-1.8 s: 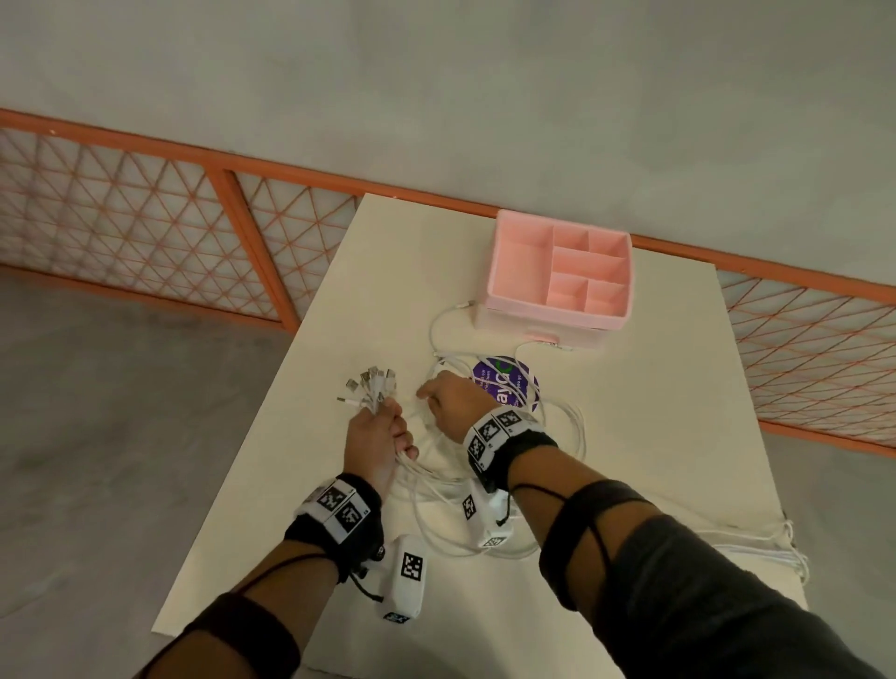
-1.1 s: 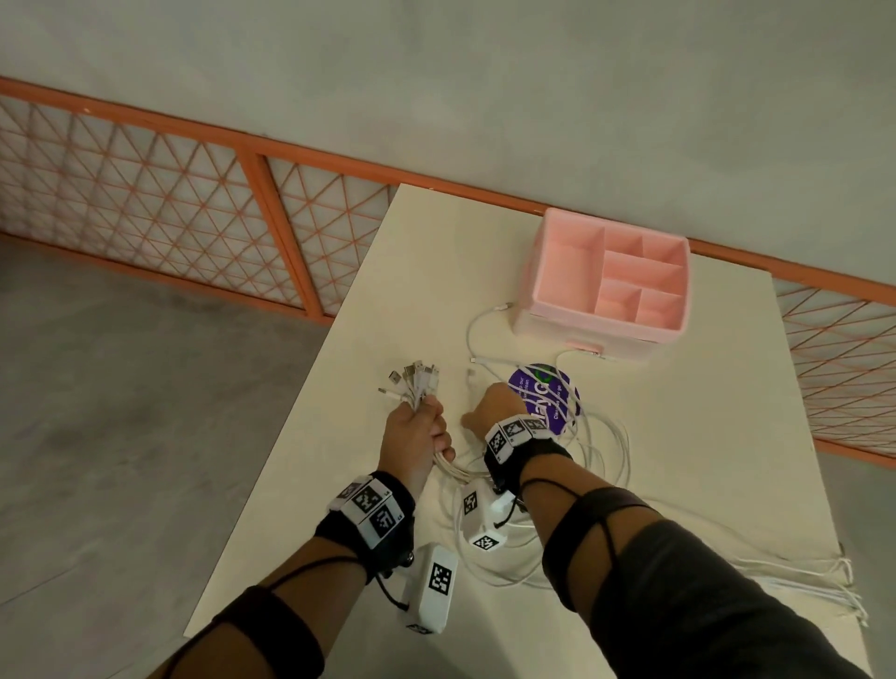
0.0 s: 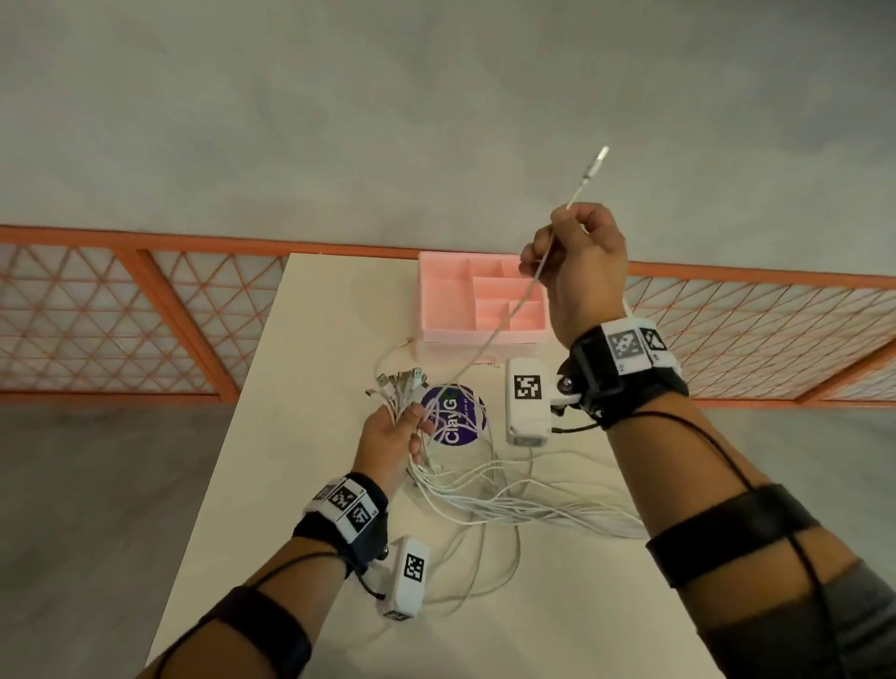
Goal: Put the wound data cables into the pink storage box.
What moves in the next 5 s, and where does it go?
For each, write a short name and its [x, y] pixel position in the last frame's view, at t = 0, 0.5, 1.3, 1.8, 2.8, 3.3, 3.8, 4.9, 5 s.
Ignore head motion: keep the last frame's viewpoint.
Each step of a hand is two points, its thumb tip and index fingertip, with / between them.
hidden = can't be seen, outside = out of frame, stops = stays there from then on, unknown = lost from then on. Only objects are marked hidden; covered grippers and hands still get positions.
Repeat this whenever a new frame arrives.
bundle of white data cables: [400, 402] [407, 380] [365, 376] [421, 382] [405, 395] [423, 398] [398, 407] stops
white data cable: [543, 262] [431, 402] [518, 444] [471, 397] [496, 367] [471, 394] [568, 302] [544, 261] [586, 244]
left hand: [416, 405]/[422, 416] [414, 384]/[426, 402] [384, 370]/[389, 392] [454, 384]/[452, 390] [435, 398]/[432, 398] [450, 404]/[447, 408] [426, 409]/[423, 410] stops
right hand: [555, 223]/[559, 222] [431, 393]/[437, 404] [518, 442]/[520, 452] [477, 391]/[473, 394] [505, 357]/[497, 365] [473, 410]/[465, 396] [588, 306]/[572, 306] [571, 256]/[556, 259] [615, 241]/[597, 239]

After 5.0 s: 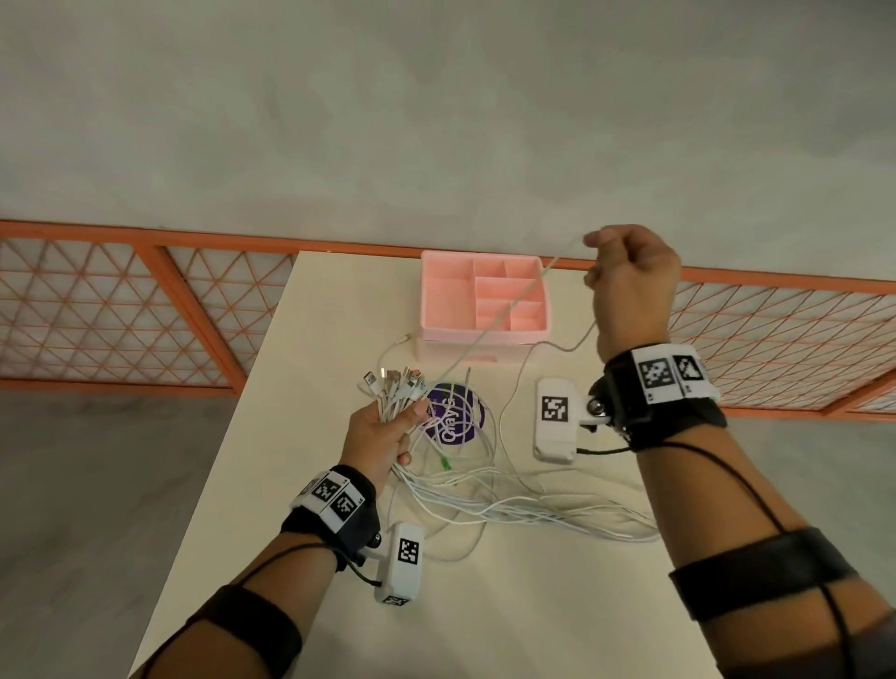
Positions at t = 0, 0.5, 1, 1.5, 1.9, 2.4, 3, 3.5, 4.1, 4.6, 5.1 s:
bundle of white data cables: [395, 400] [425, 387] [414, 400] [400, 415] [369, 398] [410, 334] [340, 326] [359, 366] [347, 410] [351, 421] [350, 424]
white data cable: [577, 244] [497, 299] [460, 405] [576, 254] [769, 288] hidden hidden hidden hidden hidden hidden
left hand: [421, 404]/[420, 409] [450, 395]/[448, 396] [439, 405]/[440, 404] [425, 421]/[422, 417] [390, 390]/[398, 413] [434, 323]/[445, 353] [359, 308]/[379, 335] [380, 359]/[390, 383] [370, 405]/[370, 430] [373, 419]/[372, 442] [372, 422]/[372, 446]
right hand: [604, 240]/[585, 239] [500, 367]/[507, 293] [454, 407]/[464, 419] [603, 247]/[591, 248] [762, 316]/[754, 289] [495, 407]/[501, 371] [589, 476]/[606, 489] [744, 476]/[734, 485] [634, 549]/[642, 503] [442, 455]/[446, 449] [453, 426]/[455, 417]

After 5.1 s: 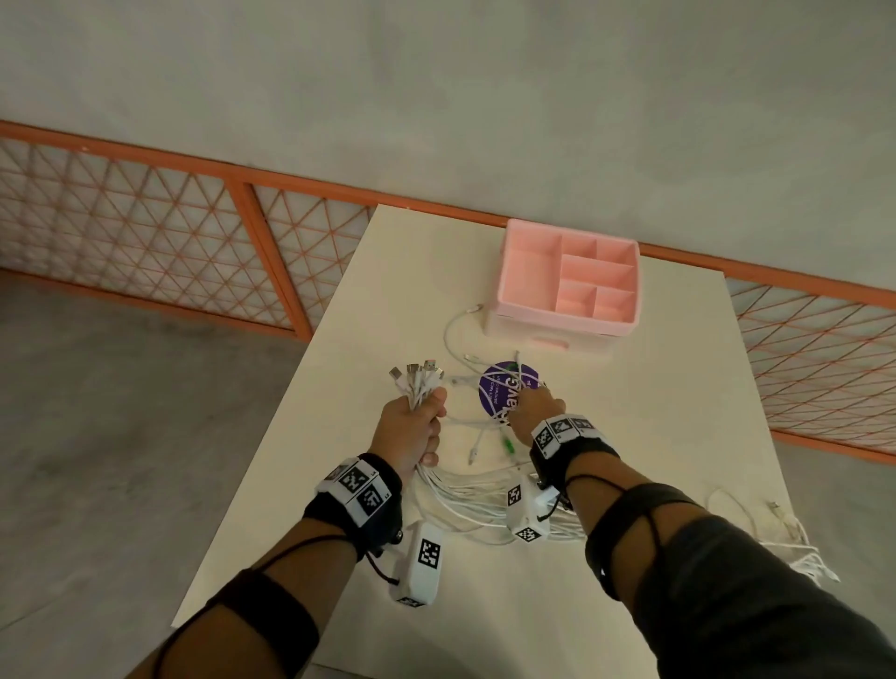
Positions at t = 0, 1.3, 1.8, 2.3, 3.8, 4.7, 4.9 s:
bundle of white data cables: [419, 389] [451, 380] [429, 361] [491, 370] [481, 379] [445, 366] [466, 345]
white data cable: [515, 399] [474, 461] [570, 451] [538, 375] [529, 396] [808, 397] hidden
left hand: [440, 391]/[438, 415] [465, 385]/[472, 398] [450, 360]/[449, 385] [522, 377]/[528, 380] [509, 390]/[509, 391] [463, 361]/[469, 388] [483, 337]/[494, 370]
right hand: [516, 408]/[519, 398] [480, 475]/[476, 461] [572, 454]/[568, 455] [548, 385]/[548, 370] [525, 401]/[525, 412] [750, 418]/[765, 413] [622, 388]/[691, 362]

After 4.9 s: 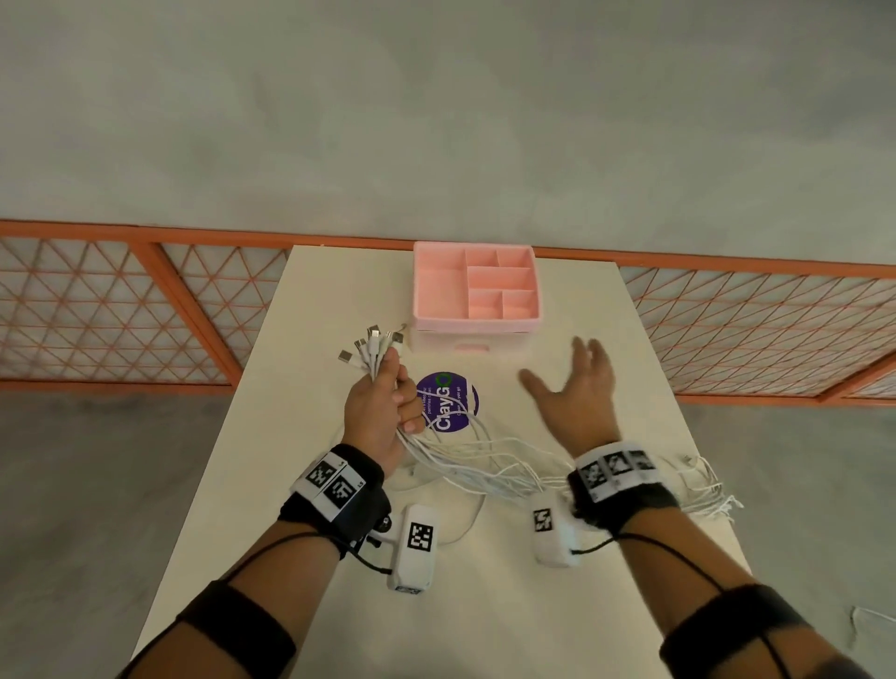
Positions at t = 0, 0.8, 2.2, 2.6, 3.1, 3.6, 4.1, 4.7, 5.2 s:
bundle of white data cables: [374, 360] [295, 314] [347, 410] [378, 385] [378, 389] [377, 374] [355, 377] [367, 398] [334, 393]
white data cable: hidden hidden [477, 450] [439, 390] [550, 279] [521, 318] [510, 344] [432, 383] [427, 476]
left hand: [390, 351]/[403, 378] [310, 299]/[331, 326] [370, 403]/[373, 429] [403, 385]/[413, 391] [402, 391]/[409, 401] [401, 373]/[407, 381] [386, 370]/[385, 366] [389, 393]/[403, 406] [361, 389]/[370, 392]
right hand: [525, 374]/[580, 342] [580, 475]/[588, 477] [472, 485]/[469, 482] [440, 388]/[444, 396] [591, 233]/[582, 236] [535, 328]/[529, 334] [524, 337]/[514, 333] [433, 392]/[450, 404] [423, 491]/[459, 498]

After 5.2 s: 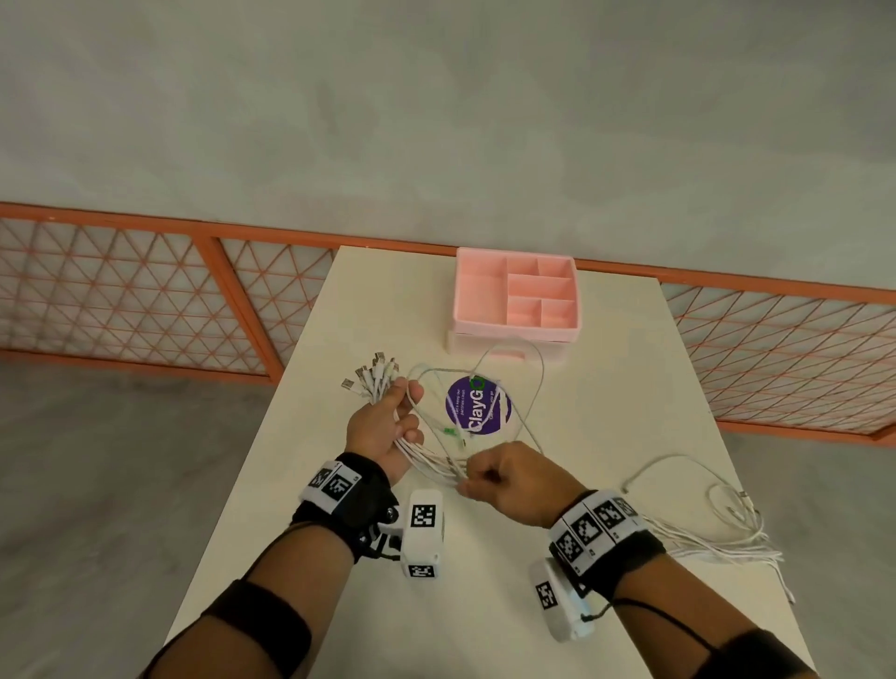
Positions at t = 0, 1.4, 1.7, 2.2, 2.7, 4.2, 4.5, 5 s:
bundle of white data cables: [378, 385] [383, 383] [415, 377] [435, 379] [456, 379] [360, 345] [359, 354] [392, 368]
white data cable: [462, 472] [491, 511] [491, 413] [461, 378] [472, 361] hidden hidden hidden
left hand: [403, 382]/[412, 387] [409, 377]/[417, 382] [438, 379]/[448, 390] [448, 375]/[466, 400] [463, 375]/[473, 428] [368, 330]/[381, 360] [373, 341]/[383, 370] [403, 357]/[410, 388]
right hand: [458, 485]/[492, 495] [509, 525]/[501, 528] [490, 415]/[492, 423] [464, 385]/[468, 375] [470, 358]/[461, 343] [643, 546]/[652, 538] [646, 559]/[669, 525] [661, 479]/[643, 466]

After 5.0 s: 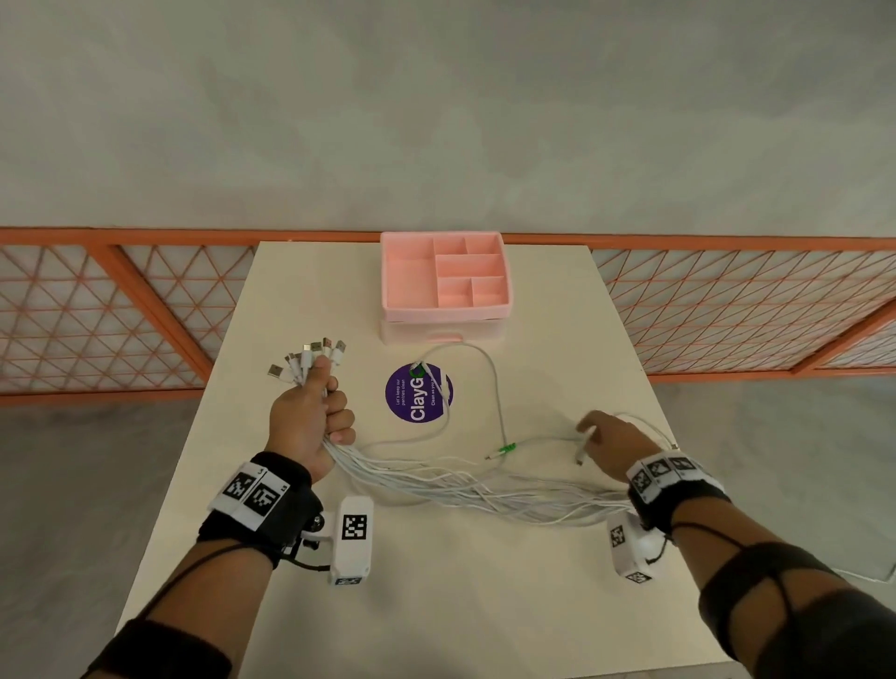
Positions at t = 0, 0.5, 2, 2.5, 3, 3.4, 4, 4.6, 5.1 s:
bundle of white data cables: [308, 370] [297, 373] [305, 405] [319, 403] [342, 407] [335, 403] [318, 374] [378, 380] [367, 406]
white cable with green tie: [496, 378] [492, 377] [492, 373] [487, 366] [483, 364] [485, 367] [490, 374] [490, 364] [502, 340]
left hand: [320, 356]/[330, 388] [311, 359]/[320, 390] [320, 393]/[322, 421] [339, 386]/[339, 419] [351, 393]/[375, 415] [352, 395]/[365, 405] [341, 369]/[347, 386] [414, 399]/[407, 395] [400, 431]/[387, 426]
right hand: [597, 442]/[580, 432] [575, 413]/[589, 380] [508, 419]/[521, 410] [446, 425]/[447, 427] [357, 445]/[348, 436] [384, 470]/[382, 455] [485, 388]/[482, 389] [427, 398]/[404, 395] [526, 322]/[529, 311]

